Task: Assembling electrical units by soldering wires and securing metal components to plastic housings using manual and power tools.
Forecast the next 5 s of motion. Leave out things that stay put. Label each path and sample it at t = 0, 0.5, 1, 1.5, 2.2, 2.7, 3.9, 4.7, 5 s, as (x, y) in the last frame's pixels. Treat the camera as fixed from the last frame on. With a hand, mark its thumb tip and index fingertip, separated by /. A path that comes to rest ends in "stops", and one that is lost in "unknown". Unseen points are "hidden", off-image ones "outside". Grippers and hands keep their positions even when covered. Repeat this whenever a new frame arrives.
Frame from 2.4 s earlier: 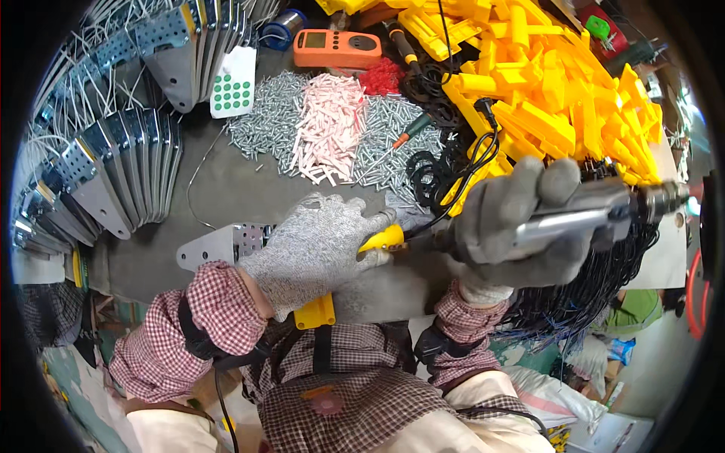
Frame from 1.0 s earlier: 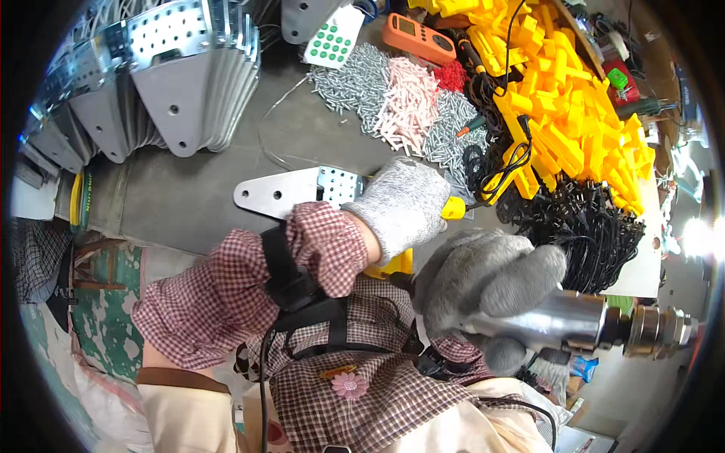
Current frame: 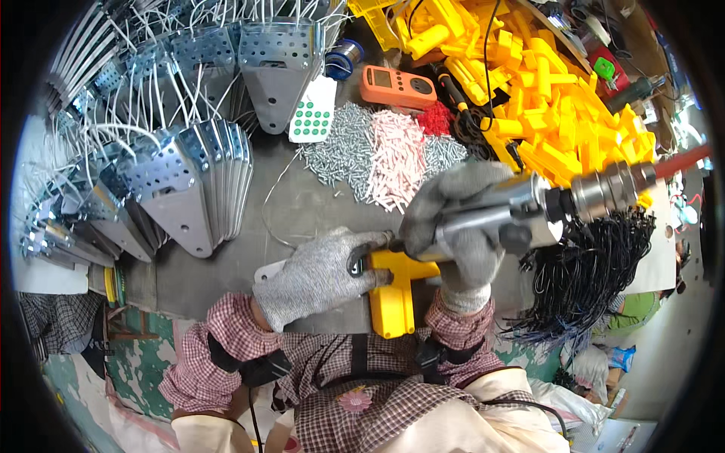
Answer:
silver pneumatic screwdriver: (498, 215) (514, 204) (565, 210) (539, 201) (490, 247) (546, 243) (539, 262) stops
yellow-handled heating unit with metal plate and cord: (383, 275) (382, 280) (383, 272) (383, 272) (381, 285) (376, 282) (360, 292) (364, 300) (363, 304)
left hand: (384, 281)/(373, 246) (386, 284)/(386, 244) (334, 200)/(341, 189) (382, 257)/(401, 244) (384, 280)/(391, 238) (372, 281)/(376, 242) (403, 213)/(399, 196) (419, 275)/(416, 267) (416, 281)/(409, 273)
right hand: (449, 229)/(456, 178) (450, 254)/(440, 195) (546, 215)/(532, 162) (549, 229)/(531, 176) (431, 286)/(414, 223) (529, 242)/(541, 227) (454, 237)/(453, 231) (451, 236)/(458, 224) (430, 315)/(429, 303)

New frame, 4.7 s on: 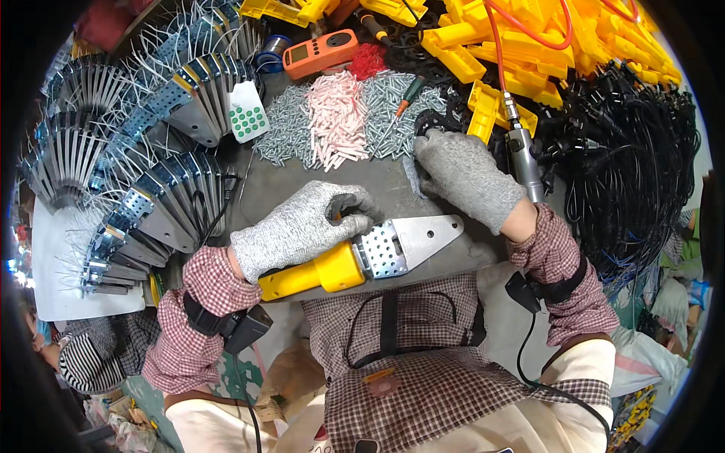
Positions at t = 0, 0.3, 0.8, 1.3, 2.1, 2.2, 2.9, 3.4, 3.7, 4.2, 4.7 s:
silver pneumatic screwdriver: (524, 164) (524, 164) (524, 164) (524, 164) (489, 155) (470, 165) (448, 181) (444, 179) (441, 182) (448, 164) (433, 163)
yellow-handled heating unit with metal plate and cord: (346, 265) (346, 269) (343, 276) (355, 265) (350, 239) (349, 241) (353, 251) (353, 254) (358, 254) (354, 246) (354, 247)
left hand: (368, 227)/(374, 219) (372, 234)/(372, 228) (362, 269)/(365, 234) (372, 287)/(367, 237) (357, 248)/(339, 220) (356, 249)/(338, 220) (362, 258)/(343, 219) (361, 258)/(342, 220) (376, 263)/(346, 217) (359, 238)/(343, 219) (343, 233)/(341, 214)
right hand: (429, 175)/(433, 160) (395, 270)/(389, 256) (390, 276)/(385, 263) (377, 282)/(374, 265) (510, 154)/(495, 126) (500, 142)/(478, 119) (469, 151)/(461, 134) (468, 152)/(460, 139) (465, 156)/(450, 133) (466, 138)/(454, 116) (454, 130)/(448, 112)

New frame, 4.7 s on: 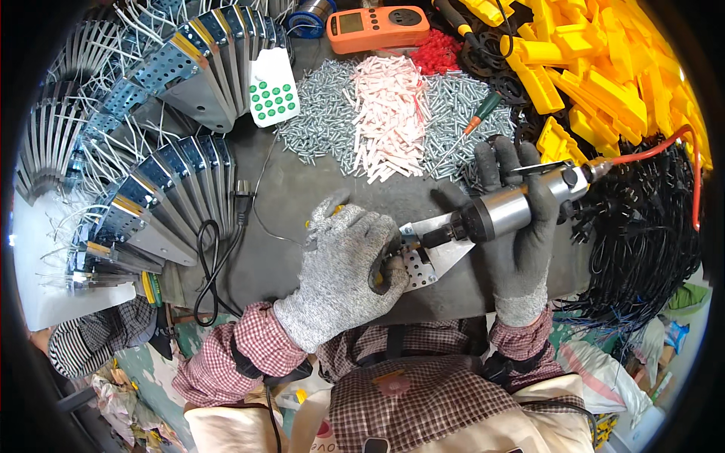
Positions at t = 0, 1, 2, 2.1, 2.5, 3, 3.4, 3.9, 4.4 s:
silver pneumatic screwdriver: (507, 210) (513, 242) (561, 253) (558, 249) (515, 229) (509, 230) (513, 229) (523, 255) (518, 254)
yellow-handled heating unit with metal plate and cord: (385, 263) (366, 265) (381, 287) (373, 286) (375, 281) stops
left hand: (387, 260)/(389, 240) (349, 313)/(313, 255) (344, 345)/(325, 303) (324, 320)/(324, 327) (336, 323)/(315, 284) (320, 322)/(317, 283) (327, 315)/(318, 277) (325, 317)/(318, 278) (332, 317)/(315, 282)
right hand: (538, 179)/(526, 146) (546, 226)/(531, 173) (622, 250)/(603, 178) (617, 242)/(598, 170) (548, 211)/(534, 166) (540, 211)/(532, 190) (547, 212)/(528, 160) (559, 254)/(551, 205) (551, 239)/(541, 220)

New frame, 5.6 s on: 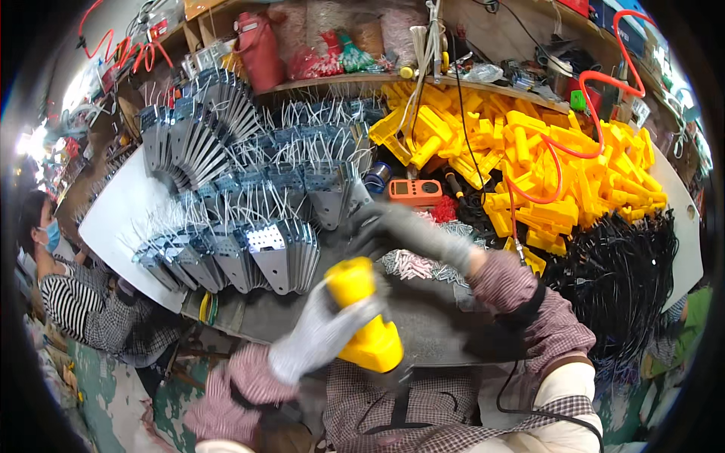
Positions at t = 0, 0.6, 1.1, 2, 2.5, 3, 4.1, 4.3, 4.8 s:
yellow-handled heating unit with metal plate and cord: (362, 317) (388, 326) (388, 326) (388, 326) (405, 293) (397, 285) stops
white sheet of green stickers: (361, 216) (361, 216) (361, 216) (361, 216) (361, 216) (357, 217) (375, 211) (374, 211) (374, 227)
left hand: (383, 300)/(385, 290) (446, 248)/(438, 205) (467, 249)/(461, 222) (414, 255)/(402, 230) (398, 301)/(388, 278) (360, 244)/(361, 234) (372, 236)/(370, 228) (369, 238)/(366, 229) (371, 229)/(370, 230)
right hand: (368, 231)/(351, 234) (481, 256)/(465, 220) (477, 256)/(473, 218) (432, 241)/(427, 215) (429, 177)/(428, 176) (421, 180)/(419, 181) (384, 239)/(385, 220) (380, 235)/(382, 220) (389, 229)/(393, 221)

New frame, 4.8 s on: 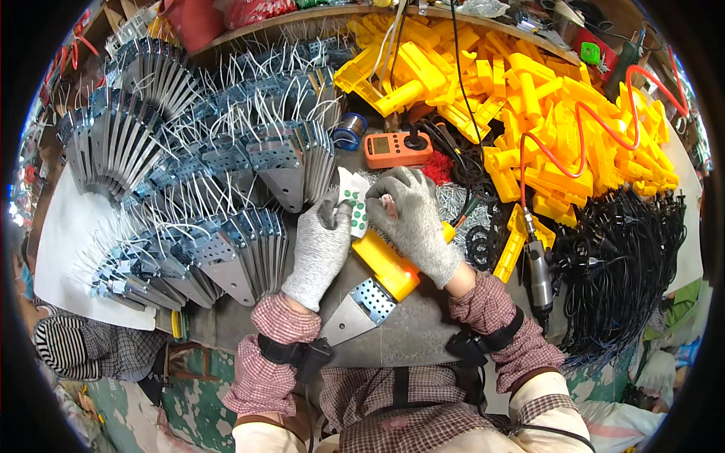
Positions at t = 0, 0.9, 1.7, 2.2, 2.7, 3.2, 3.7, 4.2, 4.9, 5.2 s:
yellow-handled heating unit with metal plate and cord: (391, 277) (387, 280) (385, 282) (221, 410) (202, 452) outside outside hidden hidden hidden
white sheet of green stickers: (352, 204) (319, 217) stops
brown paper sack: hidden hidden hidden (272, 449) (272, 449) (272, 449) (276, 429) outside (176, 440) (181, 426)
left hand: (348, 206)/(347, 205) (372, 359)/(364, 314) (423, 267)/(403, 205) unknown
right hand: (371, 204)/(376, 194) (393, 250)/(376, 238) (419, 104)/(434, 91) (530, 206)/(503, 133) (337, 414)/(322, 402) (309, 388)/(302, 374) (289, 431)/(250, 424) outside (283, 412)/(279, 401) (301, 407)/(295, 395)

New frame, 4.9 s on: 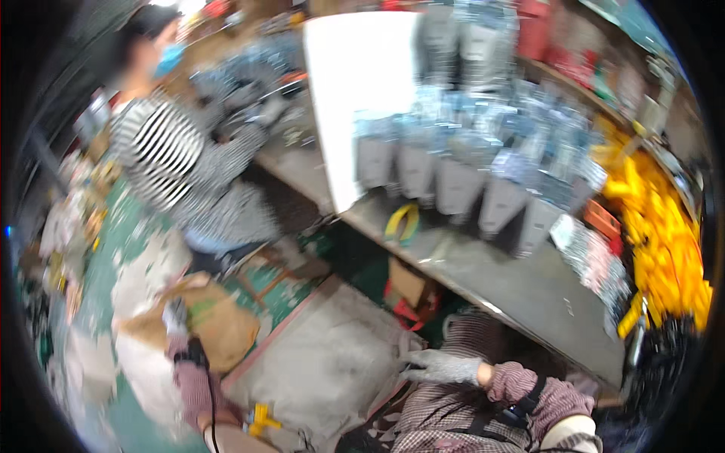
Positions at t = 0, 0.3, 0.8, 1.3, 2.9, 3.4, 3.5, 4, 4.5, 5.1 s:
brown paper sack: (204, 323) (234, 319) (234, 319) (234, 319) (234, 319) (234, 319) (234, 319) (234, 319) (234, 319) hidden
tapered metal heating plate with wires: (540, 217) (540, 217) (578, 341) (586, 349) (608, 346) (594, 345) (591, 347) (593, 347) (599, 344) (599, 344)
yellow plastic handle housing: hidden hidden hidden (655, 276) (655, 276) (655, 276) (655, 276) (654, 279) (580, 330) (573, 332)
black ring gasket: hidden hidden hidden (624, 309) (578, 322) (580, 341) (577, 339) (577, 338) (585, 336) (585, 336)
left hand: (181, 297)/(185, 295) (378, 260)/(383, 240) (575, 307)/(587, 291) (578, 369)/(591, 325) (580, 329)/(577, 292) (568, 357)/(591, 321) (564, 359)/(586, 323) (567, 360)/(588, 316) (584, 325)/(568, 306) (546, 377)/(582, 335)
right hand: (407, 377)/(401, 366) (442, 380)/(436, 367) (614, 348)/(606, 353) (616, 327)/(623, 317) (578, 340)/(582, 327) (603, 350)/(611, 322) (635, 298)/(639, 290) (649, 293)/(654, 283) (597, 381)/(614, 339) (615, 332)/(616, 325)

